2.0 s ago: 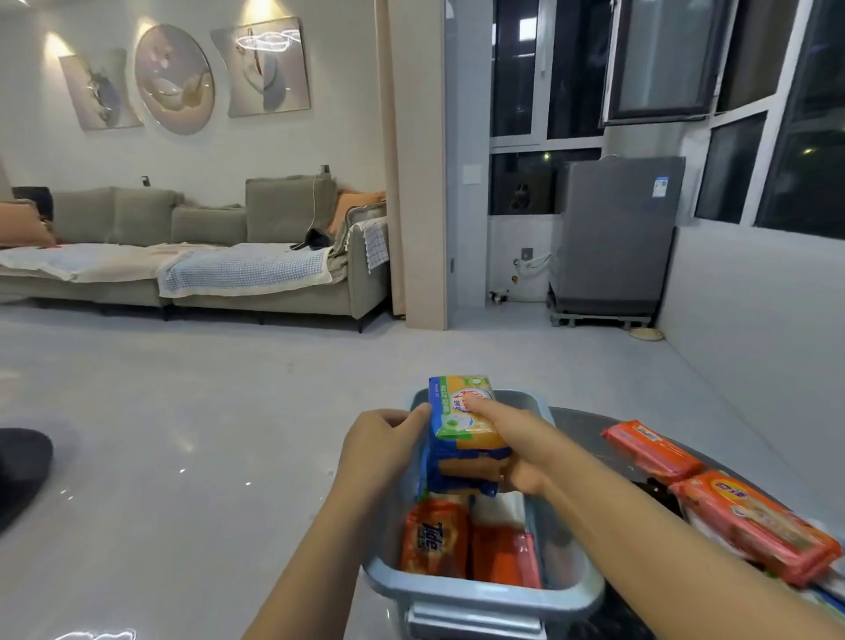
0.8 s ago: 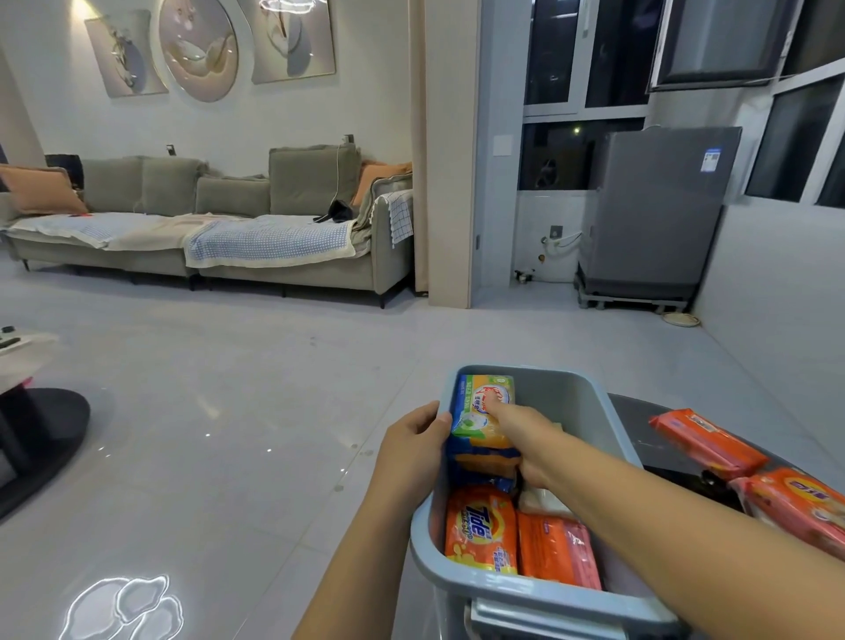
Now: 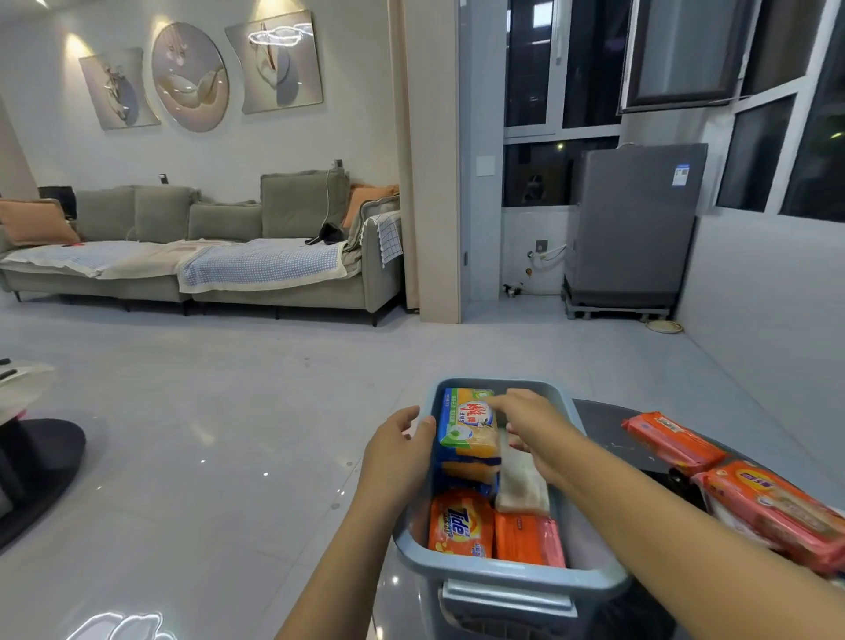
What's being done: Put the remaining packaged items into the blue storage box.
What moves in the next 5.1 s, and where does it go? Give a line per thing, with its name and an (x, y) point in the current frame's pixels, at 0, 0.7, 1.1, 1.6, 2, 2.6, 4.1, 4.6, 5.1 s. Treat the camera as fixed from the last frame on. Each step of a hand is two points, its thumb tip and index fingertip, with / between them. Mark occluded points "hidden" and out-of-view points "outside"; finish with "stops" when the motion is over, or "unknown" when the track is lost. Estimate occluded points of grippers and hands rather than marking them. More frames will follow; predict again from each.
orange soap pack with yellow logo: (774, 511) (774, 511) (774, 511) (769, 509) (757, 474) (676, 423) (629, 337) (533, 396) (522, 413)
orange soap pack: (673, 441) (673, 441) (673, 441) (673, 441) (673, 441) (684, 453) (643, 404) (537, 448) (522, 477)
left hand: (426, 412)/(416, 398) (698, 447)/(719, 424) (753, 486)/(764, 475) (744, 488)/(728, 489) (730, 447)/(693, 438) (666, 423)/(668, 419) (624, 343)/(609, 317) (523, 402)/(531, 395) (530, 420)/(505, 396)
right hand: (485, 401)/(494, 395) (773, 476)/(759, 438) (836, 512)/(824, 490) (795, 506)/(808, 501) (777, 475)/(776, 480) (701, 430)/(695, 421) (650, 345)/(642, 352) (542, 395)/(548, 402) (528, 421)/(542, 417)

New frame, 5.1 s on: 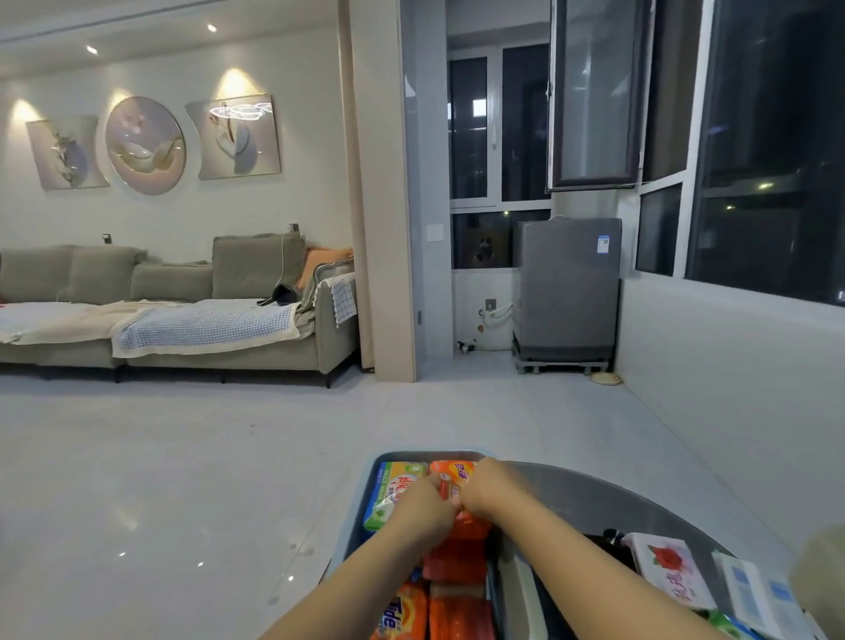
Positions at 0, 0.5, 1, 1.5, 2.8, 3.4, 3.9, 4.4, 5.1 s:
orange soap pack with yellow logo: (457, 486) (455, 494) (460, 505) stops
yellow and blue soap pack: (729, 627) (729, 627) (729, 627) (729, 627) outside outside outside outside (664, 588)
left hand: (461, 494)/(439, 469) (451, 495)/(434, 462) (452, 478)/(440, 450) (586, 516)/(590, 487) outside outside outside outside (643, 570)/(641, 576)
right hand: (459, 496)/(475, 489) (474, 488)/(475, 505) (489, 484)/(482, 468) (616, 519)/(603, 503) outside outside outside outside (658, 559)/(662, 599)

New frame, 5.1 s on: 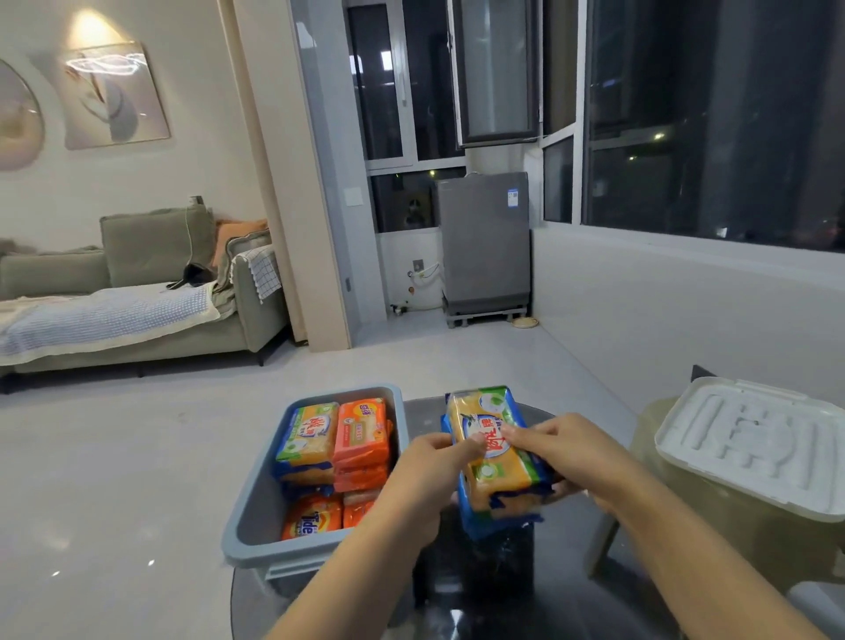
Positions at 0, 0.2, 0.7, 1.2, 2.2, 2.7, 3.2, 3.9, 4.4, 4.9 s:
yellow and blue soap pack: (492, 442) (442, 425) (349, 461) (358, 488) (368, 490) stops
white, green and blue soap pack: (496, 516) (448, 497) (354, 517) hidden hidden hidden hidden hidden hidden hidden
white rose-print soap packs: (538, 453) (538, 453) (538, 453) (538, 453) (538, 453) (538, 453) (539, 450) (539, 453) (600, 439) (599, 439)
white and light blue soap pack: (603, 457) (603, 457) (603, 457) (603, 457) (603, 457) (603, 457) (603, 457) (603, 457) (603, 457) (607, 482)
left hand: (484, 436)/(486, 442) (435, 418)/(437, 427) (350, 452)/(349, 461) (359, 500)/(354, 500) (402, 428)/(401, 423) (516, 419)/(515, 420) (517, 446)/(524, 457) (534, 465)/(539, 460) (591, 450)/(594, 444) (591, 444)/(605, 445)
right hand: (494, 427)/(501, 455) (447, 407)/(454, 436) (351, 443)/(367, 452) (360, 491)/(379, 468) (423, 431)/(418, 422) (541, 430)/(529, 427) (547, 462)/(548, 451) (553, 464)/(549, 451) (614, 452)/(608, 441) (611, 446)/(601, 453)

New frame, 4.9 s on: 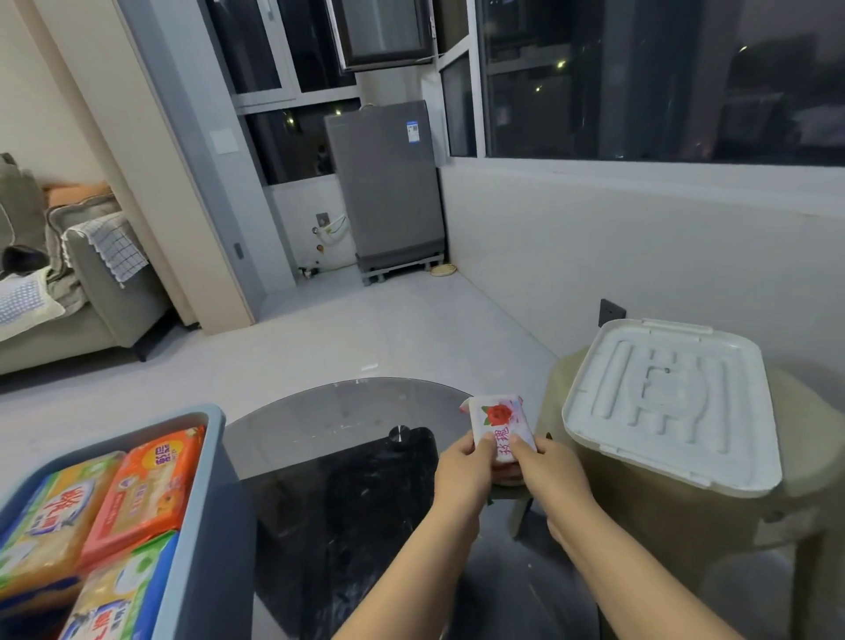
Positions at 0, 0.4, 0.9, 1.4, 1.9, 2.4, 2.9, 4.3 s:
white rose-print soap packs: (499, 428) (458, 437) (254, 409) outside outside outside outside (340, 439)
white and light blue soap pack: (508, 486) (470, 514) (199, 598) outside hidden hidden hidden hidden
blue storage box: (125, 534) (125, 534) (125, 534) (125, 534) (125, 534) (125, 534) (125, 534) (286, 524)
left hand: (488, 438)/(506, 433) (443, 449)/(469, 443) (196, 426)/(225, 436) outside outside outside outside (181, 543)/(169, 545)
right hand: (513, 435)/(503, 442) (476, 455)/(455, 460) (255, 434)/(250, 433) outside outside/(1, 632) outside outside (347, 508)/(400, 444)

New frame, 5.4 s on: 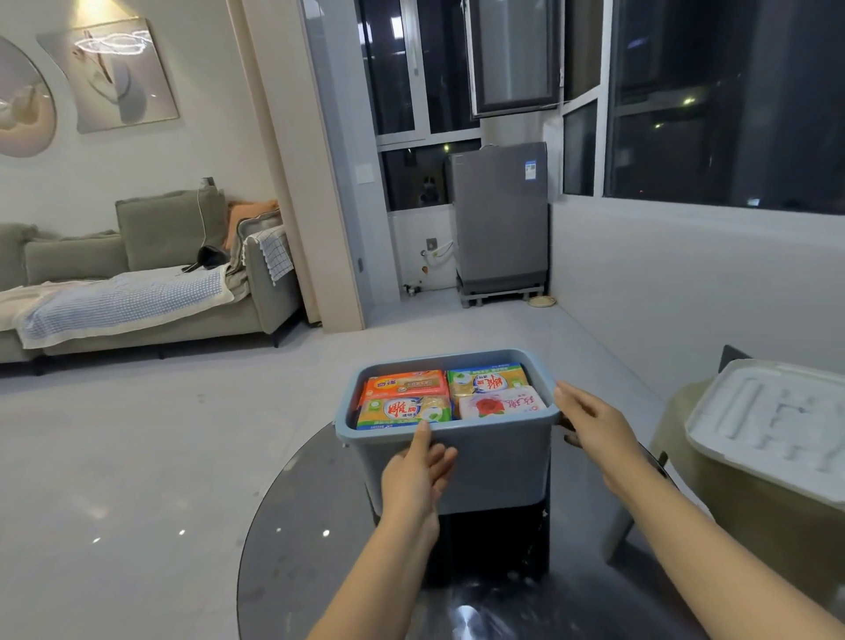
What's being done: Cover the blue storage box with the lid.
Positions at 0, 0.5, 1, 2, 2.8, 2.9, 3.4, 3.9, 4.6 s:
white box lid with handle: (776, 422) (776, 422) (808, 428) (697, 366) (529, 349) (508, 356) (457, 374) (454, 384) (449, 391)
left hand: (428, 422)/(435, 436) (607, 443)/(621, 458) (688, 472)/(709, 471) (688, 332)/(668, 315) (466, 326)/(435, 288) (439, 345)/(404, 311) (352, 377)/(346, 371) (353, 386)/(352, 394) (353, 403)/(357, 409)
right hand: (555, 391)/(556, 380) (678, 434)/(684, 428) (742, 458)/(752, 462) (786, 346)/(800, 365) (657, 341)/(640, 338) (626, 343)/(614, 342) (560, 356)/(563, 351) (543, 369)/(547, 353) (537, 381)/(531, 384)

